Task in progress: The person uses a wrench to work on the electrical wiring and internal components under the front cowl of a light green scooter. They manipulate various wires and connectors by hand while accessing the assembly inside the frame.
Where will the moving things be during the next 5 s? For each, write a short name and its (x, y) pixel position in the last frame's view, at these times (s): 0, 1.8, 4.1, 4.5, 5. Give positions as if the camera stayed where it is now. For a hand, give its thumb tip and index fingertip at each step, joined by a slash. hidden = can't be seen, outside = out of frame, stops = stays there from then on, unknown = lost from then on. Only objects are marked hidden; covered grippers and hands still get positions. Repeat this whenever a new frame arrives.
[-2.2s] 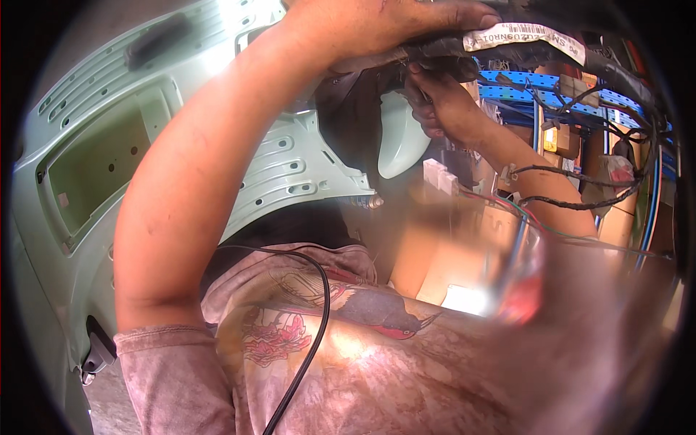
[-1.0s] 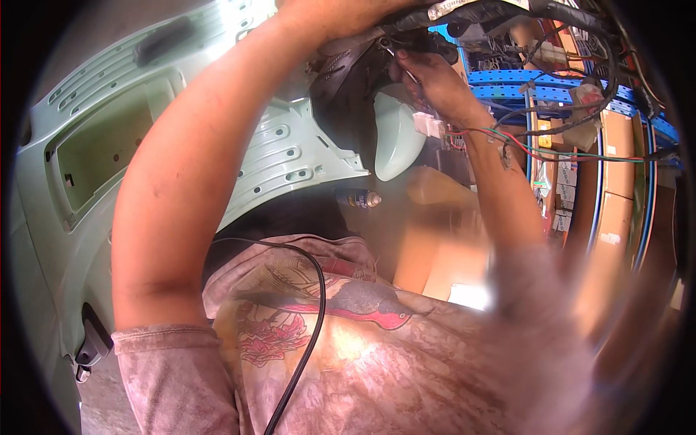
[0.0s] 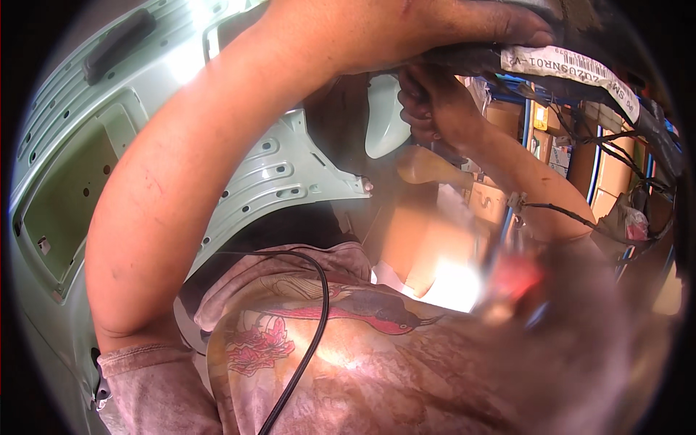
small silver wrench: hidden (370, 226) (191, 253) (200, 239) (187, 245)
left hand: (529, 42)/outside outside unknown
right hand: (409, 59)/(418, 93) (367, 236)/(370, 232) (204, 257)/(195, 254) (202, 252)/(202, 245) (191, 253)/(187, 248)

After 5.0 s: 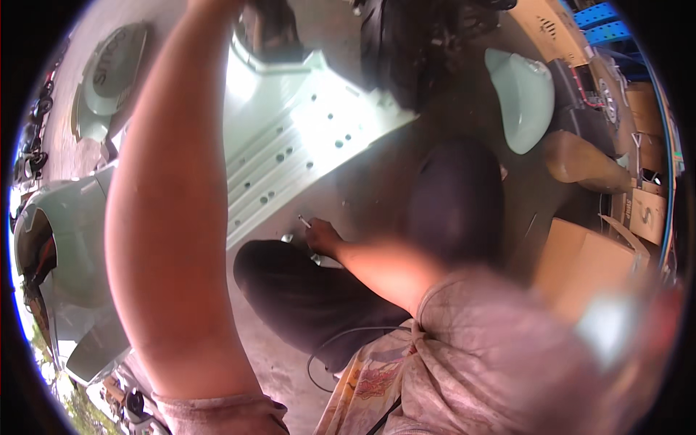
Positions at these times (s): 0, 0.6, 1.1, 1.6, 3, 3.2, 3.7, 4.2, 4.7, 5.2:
small silver wrench: (306, 223) (418, 39) outside outside hidden hidden outside hidden hidden hidden
right hand: (308, 231)/(306, 227) (434, 55)/(421, 50) outside outside/(362, 2) outside/(339, 8) outside outside outside (322, 2)/(325, 21) (345, 2)/(338, 14)

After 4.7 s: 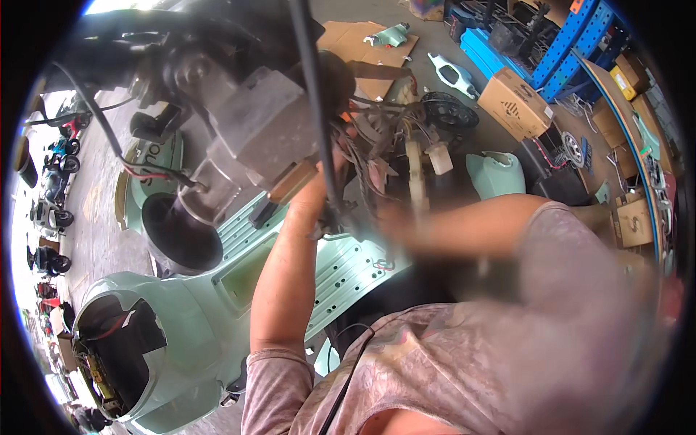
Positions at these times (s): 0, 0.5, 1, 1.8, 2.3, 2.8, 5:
left hand: (351, 139)/(336, 120) (330, 129)/(310, 113) (372, 182)/(367, 174) (371, 187)/(363, 171) (355, 158)/(342, 143) (369, 148)/(353, 131) (360, 144)/(341, 122)
right hand: (364, 190)/(366, 201) (378, 192)/(373, 195) (386, 169)/(391, 181) (378, 174)/(388, 189) (370, 202)/(378, 213) (367, 195)/(367, 205) (399, 168)/(409, 178)

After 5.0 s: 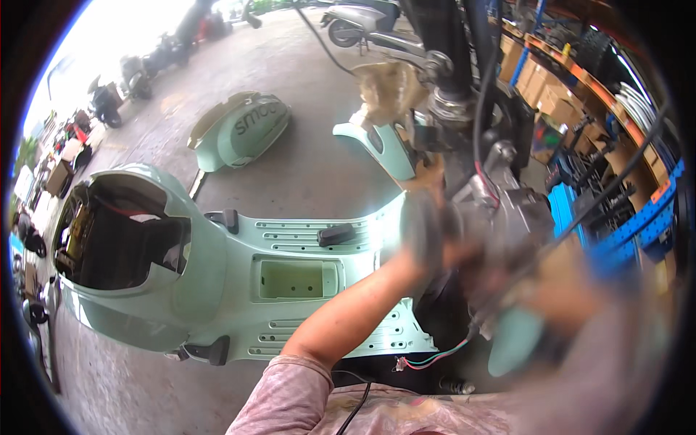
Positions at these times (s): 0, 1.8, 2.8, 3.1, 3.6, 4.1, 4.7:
small silver wrench: hidden (437, 306) (448, 266) hidden hidden hidden hidden
left hand: (466, 243)/(460, 218) (405, 193)/(423, 177) (416, 223)/(415, 190) (450, 247)/(422, 194) (477, 222)/(445, 172) (489, 238)/(449, 172) (485, 217)/(478, 184)
right hand: (467, 275)/(470, 287) (423, 324)/(419, 319) (456, 275)/(452, 270) (458, 274)/(454, 281) (463, 277)/(467, 286) (462, 279)/(462, 298) (461, 278)/(457, 290)

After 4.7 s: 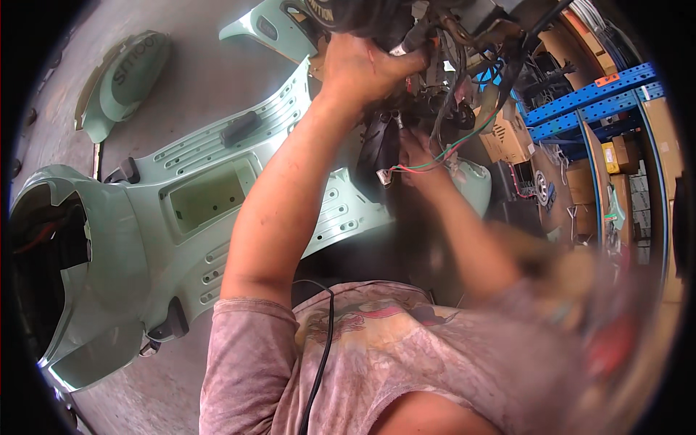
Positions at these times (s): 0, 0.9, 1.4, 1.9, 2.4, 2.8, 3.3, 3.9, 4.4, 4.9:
small silver wrench: hidden hidden hidden hidden hidden (413, 133) (385, 131) (370, 124) stops
left hand: (423, 45)/(406, 12) (432, 64)/(373, 11) (443, 65)/(382, 19) (439, 59)/(371, 13) (433, 53)/(381, 4) (370, 35)/(351, 15) (322, 2)/outside outside (420, 17)/outside (441, 24)/outside
right hand: (401, 133)/(400, 148) (404, 123)/(422, 135) (405, 131)/(417, 148) (395, 132)/(401, 153) (390, 129)/(396, 152) (409, 136)/(410, 149) (379, 136)/(369, 125) (377, 125)/(360, 122) (367, 124)/(356, 118) (372, 125)/(365, 121)

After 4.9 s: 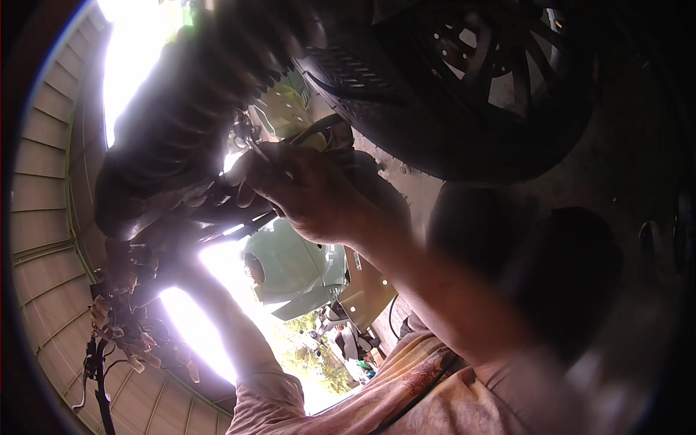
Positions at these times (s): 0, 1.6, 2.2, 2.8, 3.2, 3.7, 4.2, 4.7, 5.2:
small silver wrench: (259, 152) hidden hidden hidden hidden hidden hidden (312, 279) (293, 263)
left hand: (113, 286)/(105, 238) (128, 212)/(128, 162) (115, 277)/(123, 212) (122, 286)/(133, 222) (123, 267)/(133, 212) (116, 264)/(128, 206) (141, 237)/(144, 201) (297, 265)/(335, 240) (307, 214)/(298, 189)
right hand: (249, 174)/(240, 181) (279, 156)/(295, 185) (264, 138)/(289, 186) (285, 155)/(315, 198) (282, 156)/(312, 197) (293, 137)/(316, 170) (242, 204)/(268, 220) (319, 301)/(330, 282) (316, 290)/(333, 267)

